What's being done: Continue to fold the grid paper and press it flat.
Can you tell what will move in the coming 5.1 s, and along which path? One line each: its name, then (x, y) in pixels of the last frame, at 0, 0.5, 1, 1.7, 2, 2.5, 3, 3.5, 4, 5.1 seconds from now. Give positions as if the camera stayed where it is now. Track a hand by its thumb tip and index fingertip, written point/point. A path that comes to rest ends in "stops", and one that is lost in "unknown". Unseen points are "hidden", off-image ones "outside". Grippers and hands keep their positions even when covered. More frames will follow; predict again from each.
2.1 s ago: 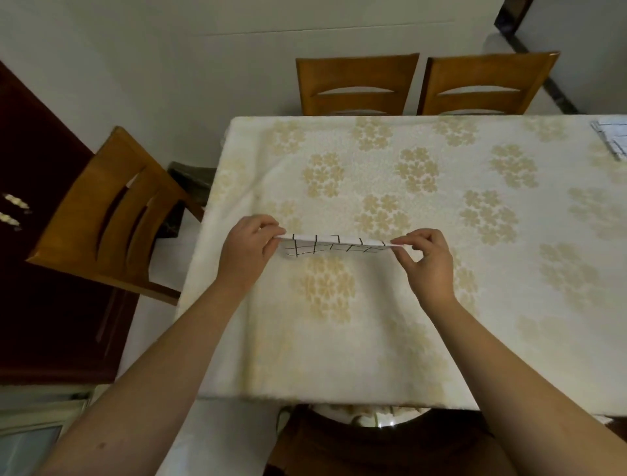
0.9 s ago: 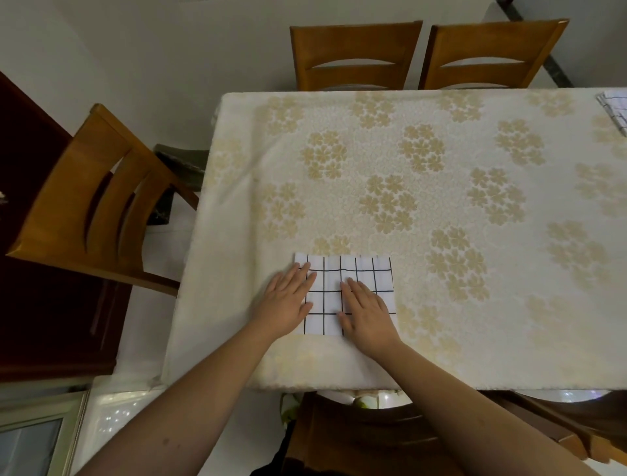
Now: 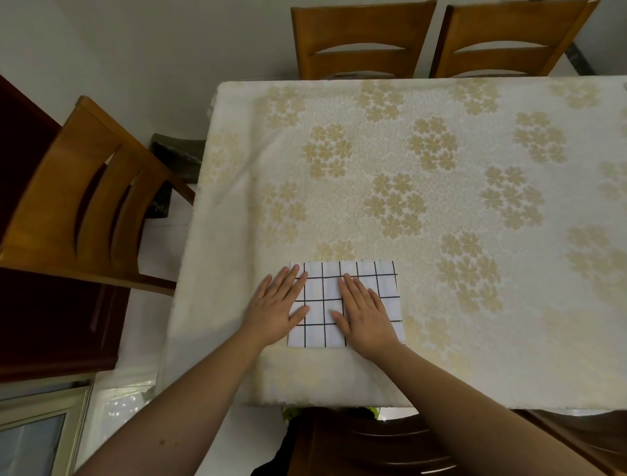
white sheet of black-lined grid paper: (341, 303) (342, 303) (344, 305) (346, 312) (341, 318) (332, 318) (337, 312) (351, 277) (327, 321) (328, 320)
left hand: (306, 304)/(301, 272) (296, 295)/(299, 272) (309, 279)/(316, 259) (336, 267)/(330, 265) (326, 276)/(321, 268) (319, 282)/(310, 283) (312, 281)/(314, 265) (305, 274)/(306, 273) (287, 320)/(279, 310) (326, 335)/(334, 308)
right hand: (334, 309)/(343, 278) (357, 313)/(364, 285) (368, 316)/(379, 287) (348, 363)/(342, 359) (349, 352)/(342, 362) (366, 345)/(368, 357) (387, 320)/(388, 313) (391, 314)/(383, 313) (372, 346)/(372, 334) (371, 319)/(374, 319)

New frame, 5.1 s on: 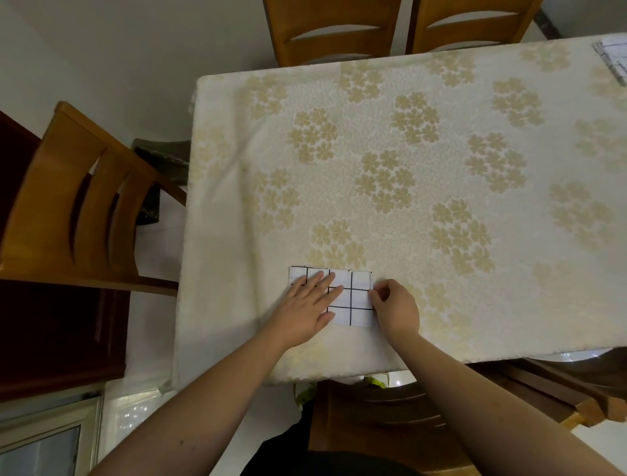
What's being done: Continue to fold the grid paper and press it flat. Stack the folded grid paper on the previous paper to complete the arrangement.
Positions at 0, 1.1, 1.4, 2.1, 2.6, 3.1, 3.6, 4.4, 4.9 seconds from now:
white sheet of black-lined grid paper: (331, 296) (329, 295) (329, 296) (326, 298) (318, 309) (321, 323) (348, 335) outside outside
left hand: (331, 311)/(336, 286) (314, 291)/(315, 266) (308, 288)/(313, 260) (301, 276)/(296, 264) (290, 283)/(292, 282) (290, 306)/(295, 298) (310, 307)/(315, 307) (498, 459)/(495, 462) outside
right hand: (373, 291)/(375, 291) (348, 299)/(358, 273) (353, 287)/(361, 267) (354, 292)/(359, 286) (356, 303)/(353, 308) (365, 321)/(360, 320) (403, 341)/(393, 340) outside outside

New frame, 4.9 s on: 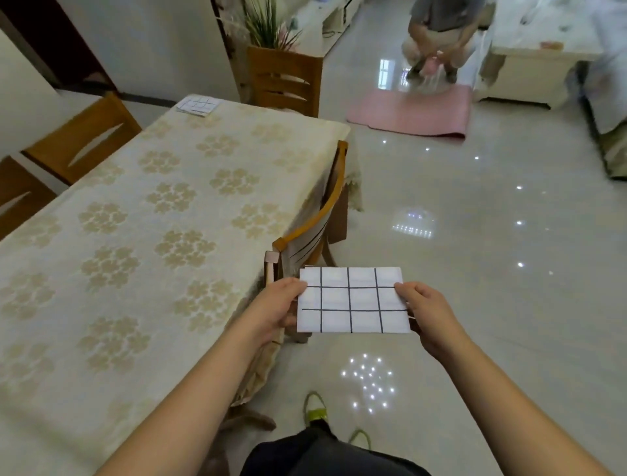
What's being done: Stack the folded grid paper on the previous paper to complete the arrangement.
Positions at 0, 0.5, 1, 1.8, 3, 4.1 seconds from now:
white sheet of black-lined grid paper: (353, 299) (373, 249) (399, 218) (443, 155) (404, 86) (378, 51)
left hand: (305, 285)/(312, 290) (335, 229)/(341, 235) (367, 203)/(368, 207) (422, 140)/(414, 151) (384, 80)/(384, 84) (359, 52)/(359, 56)
right hand: (396, 286)/(391, 297) (414, 242)/(410, 248) (438, 214)/(433, 219) (474, 155)/(472, 159) (426, 82)/(425, 85) (394, 42)/(395, 42)

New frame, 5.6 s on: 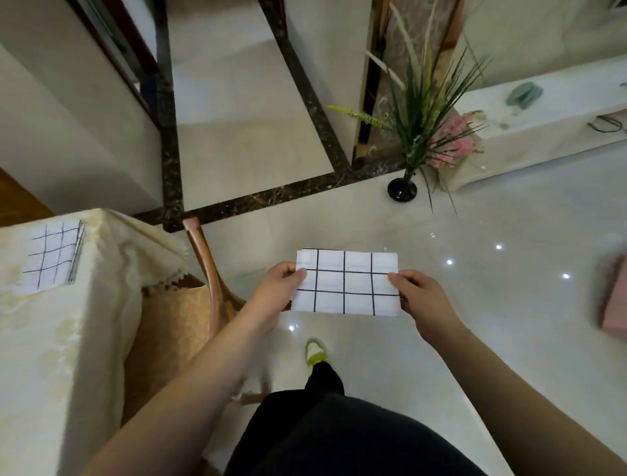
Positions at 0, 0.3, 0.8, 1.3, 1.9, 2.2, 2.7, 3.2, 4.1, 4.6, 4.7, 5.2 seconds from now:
white sheet of black-lined grid paper: (346, 282) (325, 221) (299, 171) (258, 128) (166, 134) (133, 149) (96, 174) (62, 208) (46, 250) (44, 250) (47, 252) (54, 258)
left hand: (304, 271)/(307, 275) (285, 216)/(287, 222) (264, 174)/(266, 180) (227, 137)/(232, 143) (136, 147)/(142, 151) (107, 167)/(113, 169) (77, 197)/(91, 203) (48, 242)/(62, 244) (26, 288)/(32, 293) (59, 252)/(39, 259) (60, 253)/(37, 263) (64, 260)/(37, 274)
right hand: (392, 278)/(390, 281) (365, 210)/(364, 217) (329, 157)/(328, 162) (280, 114)/(280, 116) (186, 119)/(187, 122) (147, 132)/(149, 136) (97, 158)/(102, 163) (61, 187)/(64, 190) (47, 231)/(53, 226) (56, 242)/(43, 252) (61, 244)/(44, 253) (68, 246)/(49, 253)

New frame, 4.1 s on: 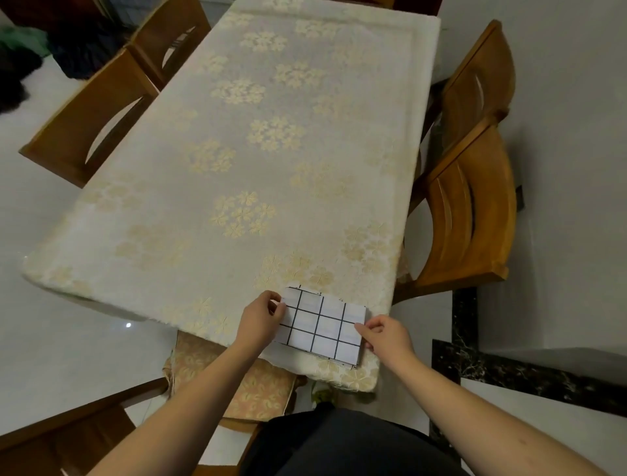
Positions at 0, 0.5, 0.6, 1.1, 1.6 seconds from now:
left hand: (283, 301)/(281, 301) (314, 336)/(319, 312) (316, 335)/(318, 308) (311, 333)/(312, 300) (311, 322)/(314, 291)
right hand: (356, 325)/(363, 330) (328, 338)/(332, 314) (329, 338)/(336, 309) (331, 338)/(342, 308) (332, 334)/(340, 299)

